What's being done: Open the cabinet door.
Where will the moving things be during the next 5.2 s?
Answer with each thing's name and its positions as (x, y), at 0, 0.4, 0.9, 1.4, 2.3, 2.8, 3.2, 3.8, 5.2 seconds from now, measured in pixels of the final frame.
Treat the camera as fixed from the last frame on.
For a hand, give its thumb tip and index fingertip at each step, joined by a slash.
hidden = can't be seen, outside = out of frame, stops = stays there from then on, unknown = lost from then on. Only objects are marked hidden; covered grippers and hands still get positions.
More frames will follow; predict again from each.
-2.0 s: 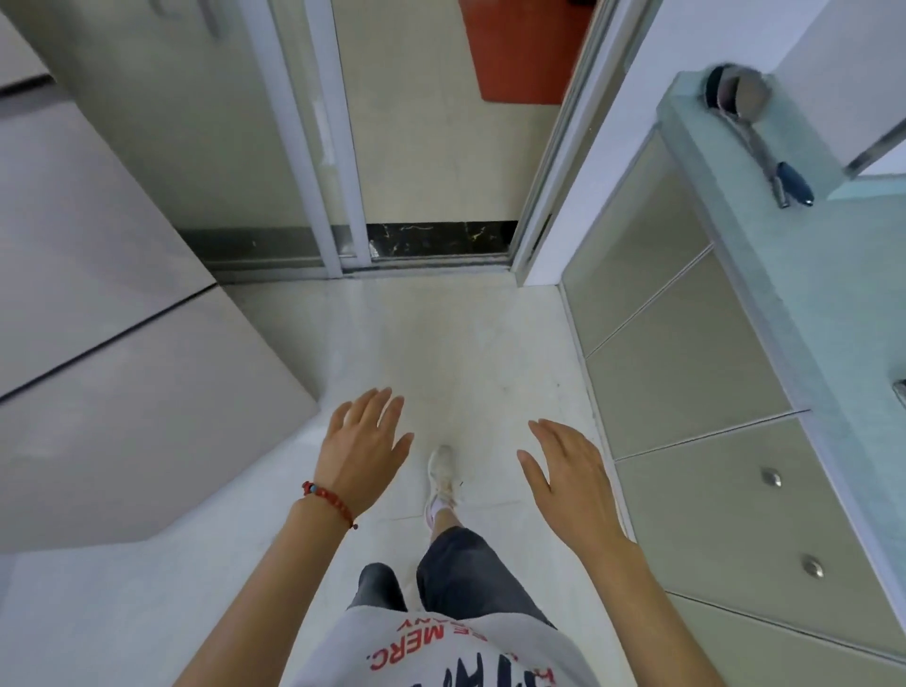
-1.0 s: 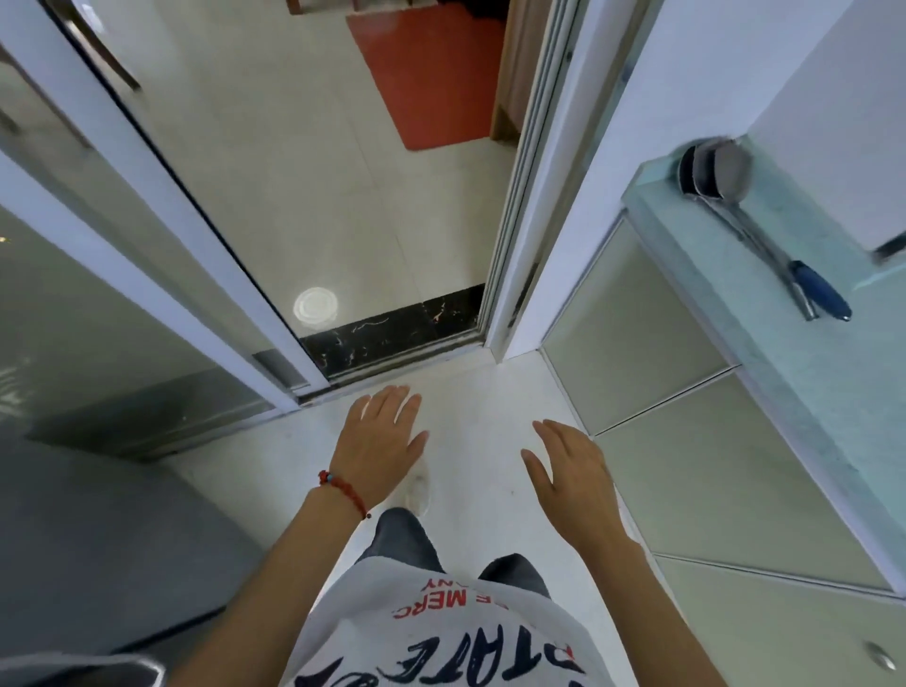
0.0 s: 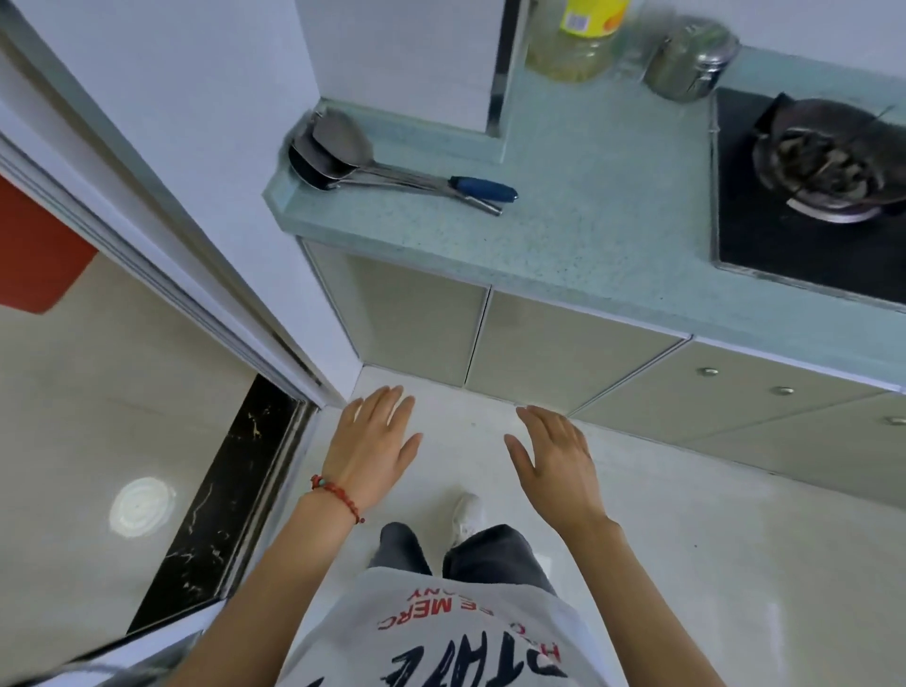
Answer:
olive cabinet door with silver lining (left-hinged): (403, 323) (403, 323) (403, 323) (403, 323) (413, 320) (389, 321) (367, 327) (352, 326) (334, 354)
olive cabinet door with silver lining (right-hinged): (559, 354) (559, 354) (559, 354) (559, 354) (567, 354) (580, 367) (582, 382) (586, 393) (608, 440)
left hand: (415, 434)/(406, 398) (448, 379)/(440, 350) (466, 316)/(458, 303) (479, 291)/(477, 285) (481, 292)/(480, 282) (458, 323)/(459, 323) (445, 345)/(437, 355) (422, 367)/(412, 372) (314, 416)/(311, 423)
right hand: (511, 436)/(520, 410) (526, 387)/(533, 368) (517, 322)/(520, 317) (521, 301)/(521, 294) (504, 312)/(510, 299) (504, 337)/(506, 343) (505, 360)/(514, 378) (520, 402)/(531, 414) (625, 517)/(631, 513)

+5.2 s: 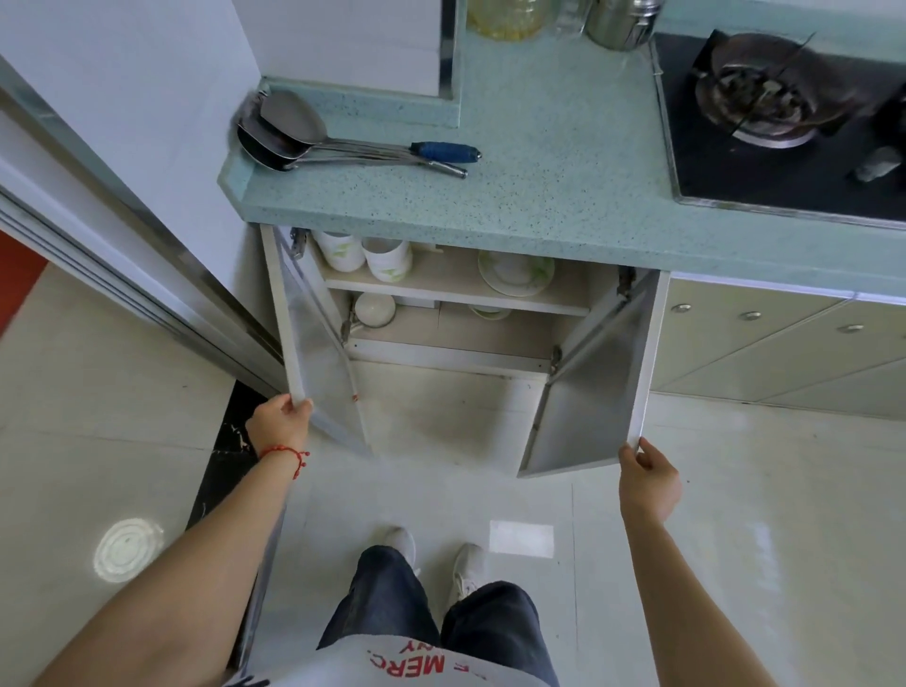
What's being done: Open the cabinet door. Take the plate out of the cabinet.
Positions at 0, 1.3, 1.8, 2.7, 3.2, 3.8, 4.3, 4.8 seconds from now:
olive cabinet door with silver lining (left-hinged): (314, 347) (354, 331) stops
olive cabinet door with silver lining (right-hinged): (597, 390) (646, 393) stops
left hand: (309, 400)/(307, 409) (395, 421)/(389, 401) (447, 391)/(439, 368) (470, 346)/(467, 323) (476, 323)/(471, 307) (484, 303)/(478, 288) (483, 275)/(478, 268) (484, 273)/(478, 267)
right hand: (629, 447)/(632, 443) (506, 437)/(521, 418) (523, 400)/(534, 378) (525, 338)/(535, 324) (519, 320)/(528, 306) (525, 312)/(533, 301) (542, 287)/(542, 284) (541, 285)/(546, 281)

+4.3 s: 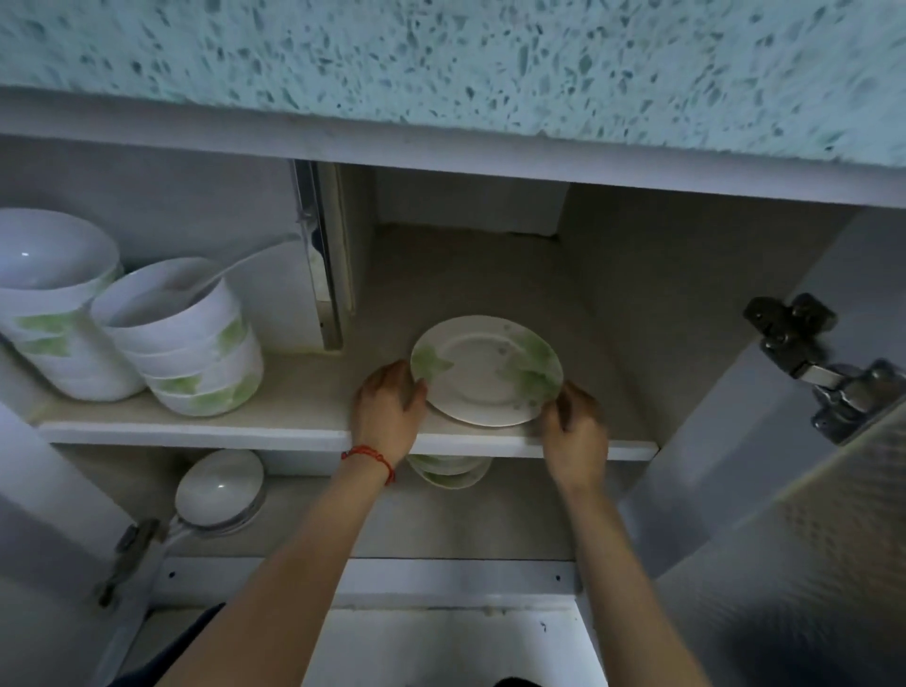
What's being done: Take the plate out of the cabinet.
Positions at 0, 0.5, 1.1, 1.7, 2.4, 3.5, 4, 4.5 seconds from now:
white plate with green flower pattern: (487, 370) (485, 369) (483, 386) (483, 403) (477, 402) (477, 429) (531, 523) (868, 479)
left hand: (421, 382)/(412, 370) (425, 382)/(414, 373) (423, 397)/(420, 393) (413, 412)/(412, 403) (407, 407)/(408, 396) (379, 477)/(376, 458) (344, 601)/(341, 567) (314, 669)/(309, 582)
right hand: (552, 397)/(549, 394) (548, 397)/(555, 390) (552, 418)/(547, 427) (550, 430)/(551, 425) (548, 423)/(554, 412) (565, 464)/(574, 450) (670, 595)/(681, 566) outside

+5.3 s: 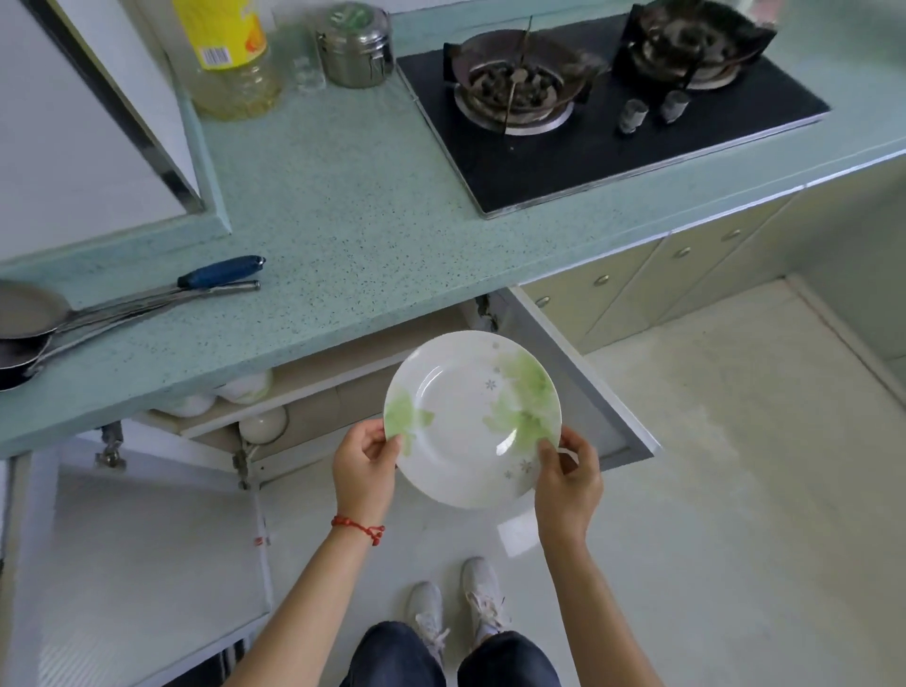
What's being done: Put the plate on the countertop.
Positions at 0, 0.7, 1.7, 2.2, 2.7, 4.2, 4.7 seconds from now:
white plate with green flower pattern: (471, 419) (743, 481) outside outside outside outside outside
left hand: (396, 435)/(394, 424) (652, 451)/(650, 434) outside outside outside outside outside
right hand: (546, 439)/(554, 428) (818, 553)/(834, 543) outside outside outside outside outside

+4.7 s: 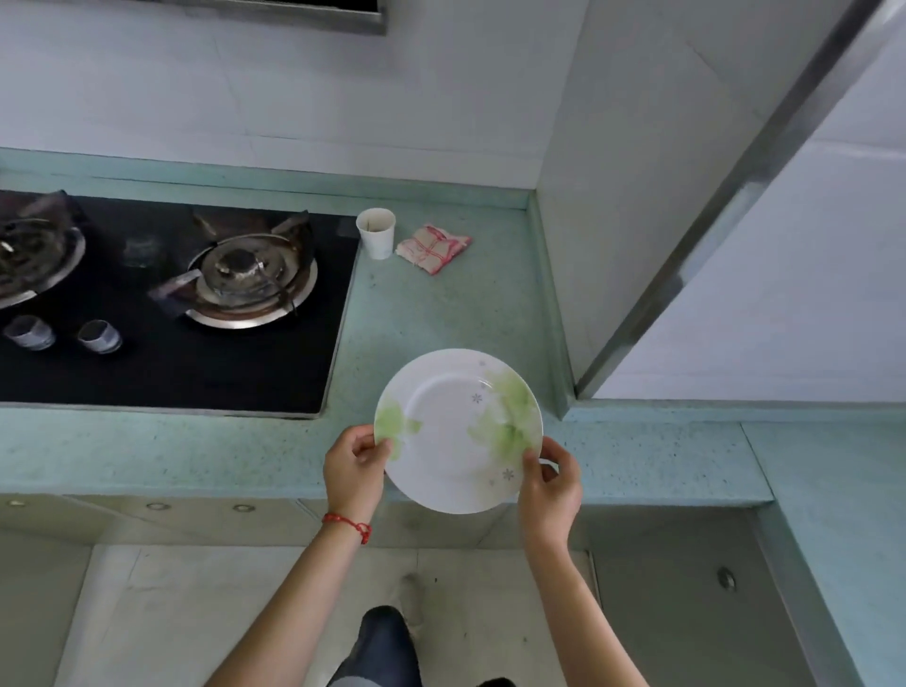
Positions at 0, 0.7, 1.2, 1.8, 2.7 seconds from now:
white plate with green flower pattern: (459, 431) (441, 362) (440, 355) (440, 355) (441, 340)
left hand: (387, 440)/(385, 432) (382, 371)/(380, 364) (387, 365)/(385, 359) (386, 364)/(386, 358) (389, 350)/(389, 345)
right hand: (530, 448)/(535, 439) (499, 374)/(502, 369) (495, 363)/(500, 360) (494, 368)/(496, 363) (494, 351)/(495, 351)

